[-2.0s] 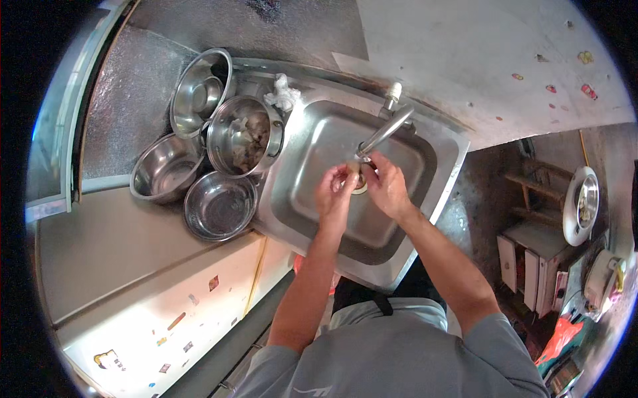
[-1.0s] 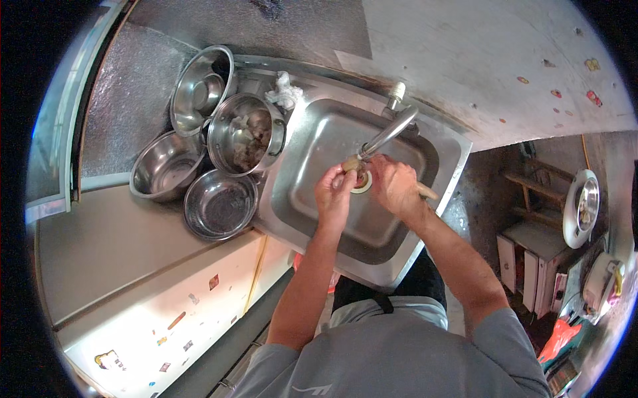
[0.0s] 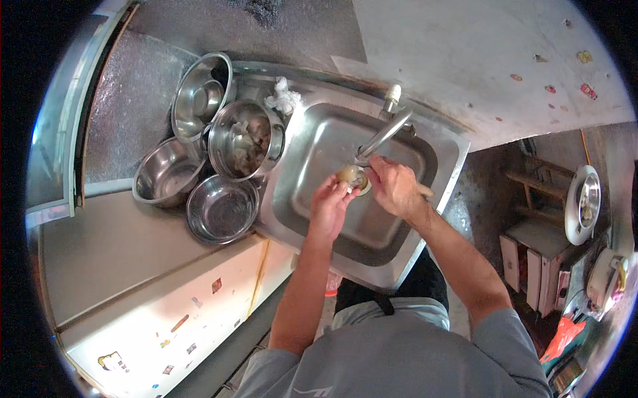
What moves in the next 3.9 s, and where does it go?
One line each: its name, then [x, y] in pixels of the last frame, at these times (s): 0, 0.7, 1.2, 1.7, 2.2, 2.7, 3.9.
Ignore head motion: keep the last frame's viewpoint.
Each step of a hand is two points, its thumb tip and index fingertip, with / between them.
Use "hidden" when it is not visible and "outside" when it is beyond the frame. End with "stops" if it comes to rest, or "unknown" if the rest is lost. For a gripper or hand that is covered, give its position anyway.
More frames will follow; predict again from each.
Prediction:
small knife with wooden handle: [398, 178] [381, 193] [395, 182] [400, 182] stops
left hand: [345, 184]/[349, 172] [365, 175]/[355, 160] [357, 181]/[349, 160] [361, 186]/[355, 164] [357, 185]/[353, 161] [357, 187]/[353, 165] [350, 188]/[349, 166]
right hand: [373, 172]/[375, 168] [370, 169]/[370, 172] [371, 176]/[371, 171] [376, 179]/[371, 170] [375, 177]/[371, 166] [376, 184]/[372, 177] [377, 189]/[374, 181]

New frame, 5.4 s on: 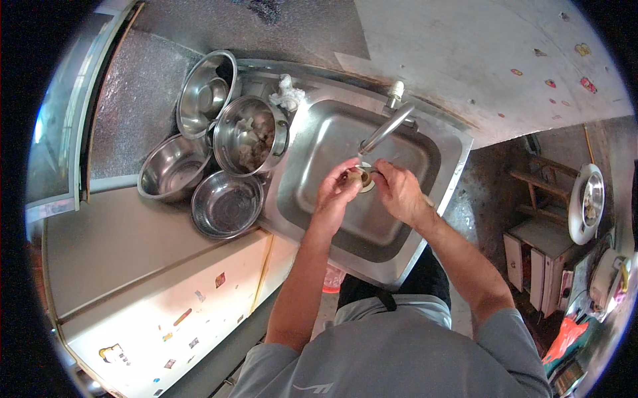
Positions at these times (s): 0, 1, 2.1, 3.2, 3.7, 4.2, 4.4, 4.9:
small knife with wooden handle: [401, 185] [399, 181] [399, 179] [403, 169] [400, 168] [394, 175] [400, 174] [402, 172]
yellowish-brown piece of meat: [354, 175] [352, 178] [357, 174] [350, 160] [346, 160] [348, 162] stops
left hand: [358, 184]/[356, 161] [358, 183]/[353, 161] [359, 179]/[354, 158] [360, 164]/[347, 139] [356, 167]/[342, 141] [350, 168]/[341, 147] [351, 169]/[344, 150] [349, 171]/[347, 155]
right hand: [378, 176]/[380, 171] [378, 180]/[376, 173] [378, 178]/[379, 171] [375, 158]/[377, 152] [371, 167]/[371, 160] [372, 167]/[372, 156] [371, 167]/[374, 161] [375, 173]/[374, 164]

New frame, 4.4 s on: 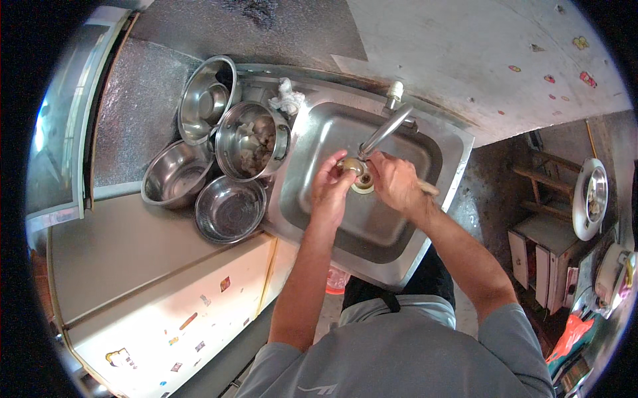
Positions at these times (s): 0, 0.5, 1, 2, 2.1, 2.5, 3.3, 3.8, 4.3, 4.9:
small knife with wooden handle: [401, 175] [402, 173] [405, 173] [405, 176] [406, 173] [402, 177] [384, 172] [391, 185] stops
left hand: [352, 172]/[344, 152] [349, 174]/[347, 158] [351, 176]/[351, 161] [361, 181]/[356, 160] [360, 180]/[356, 160] [357, 179]/[353, 160] [350, 165]/[348, 152] [346, 171]/[339, 154] [345, 171]/[337, 158] [340, 169]/[333, 157]

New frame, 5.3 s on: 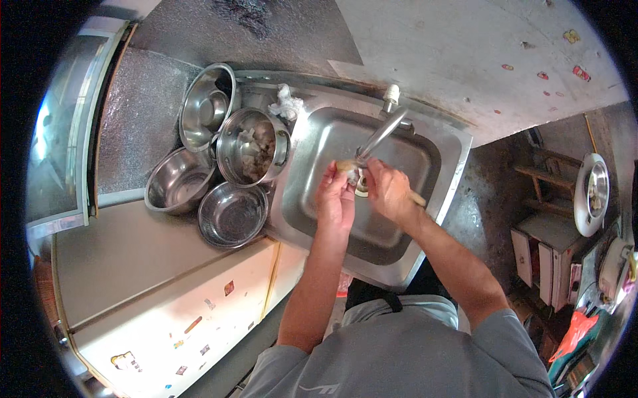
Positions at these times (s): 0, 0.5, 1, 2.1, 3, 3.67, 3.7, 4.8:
small knife with wooden handle: [393, 184] [382, 183] [393, 187] [399, 177] [399, 170] [389, 178] [389, 178] [391, 216]
yellowish-brown piece of meat: [347, 168] [350, 168] [348, 172] [349, 168] [360, 170] hidden hidden hidden
small bunch of meat trimmings: hidden hidden hidden hidden hidden [368, 160] [366, 161] [371, 201]
left hand: [342, 173]/[335, 161] [355, 172]/[348, 158] [353, 172]/[349, 166] [341, 169]/[342, 165] [363, 171]/[360, 163] [291, 170]/[283, 160] [279, 168]/[271, 158] [258, 139]/[259, 142]
right hand: [368, 175]/[373, 171] [360, 165]/[360, 163] [365, 173]/[371, 169] [370, 166]/[376, 161] [379, 160]/[383, 159] [371, 152]/[370, 154] [369, 154]/[368, 157] [376, 192]/[377, 195]

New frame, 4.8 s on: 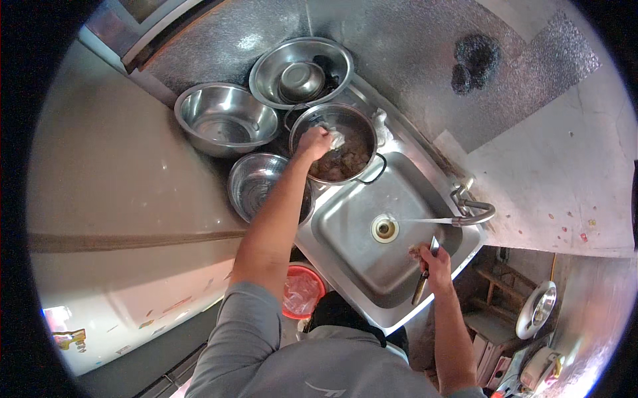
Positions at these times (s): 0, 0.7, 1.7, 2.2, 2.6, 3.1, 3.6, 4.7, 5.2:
small knife with wooden handle: [426, 271] [428, 271] [450, 281] [498, 313] [524, 331] [503, 316] [458, 285] [446, 240] [448, 239]
pale gray piece of meat: [335, 139] [356, 135] [406, 214] [405, 227] [419, 231] [432, 229] [416, 221] stops
small bunch of meat trimmings: [415, 252] [419, 250] [448, 258] [504, 295] hidden hidden hidden hidden hidden
left hand: [334, 138]/[329, 141] [347, 128]/[359, 134] [402, 200]/[413, 206] [411, 214]/[413, 215] [421, 224]/[428, 222] [431, 222]/[436, 220] [410, 214]/[418, 213] stops
right hand: [424, 247]/[421, 250] [426, 246]/[424, 248] [455, 260]/[452, 259] [509, 298]/[506, 298] [534, 321]/[534, 322] [529, 319]/[525, 319] [457, 273]/[456, 275] [431, 228]/[433, 224] [433, 230]/[436, 226]

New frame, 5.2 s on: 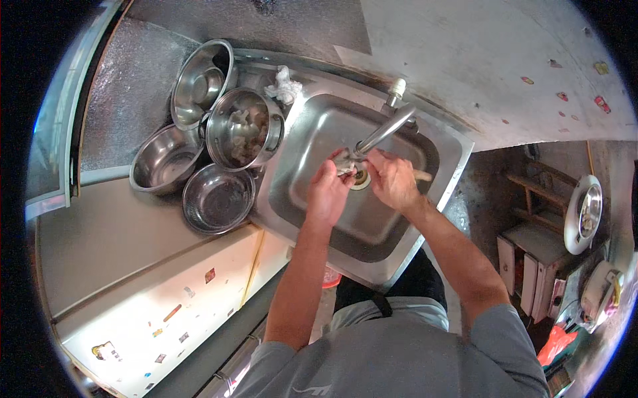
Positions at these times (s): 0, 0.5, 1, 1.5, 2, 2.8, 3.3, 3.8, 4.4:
small knife with wooden handle: [395, 167] [394, 169] [394, 175] [386, 179] [384, 177] [390, 175] [389, 177] [386, 177] [382, 181]
left hand: [329, 159]/[345, 148] [332, 157]/[347, 149] [336, 154]/[345, 142] [334, 168]/[342, 152] [334, 170]/[337, 152] [342, 169]/[343, 153] [341, 168]/[342, 153] [341, 169]/[342, 154] [352, 178]/[345, 158]

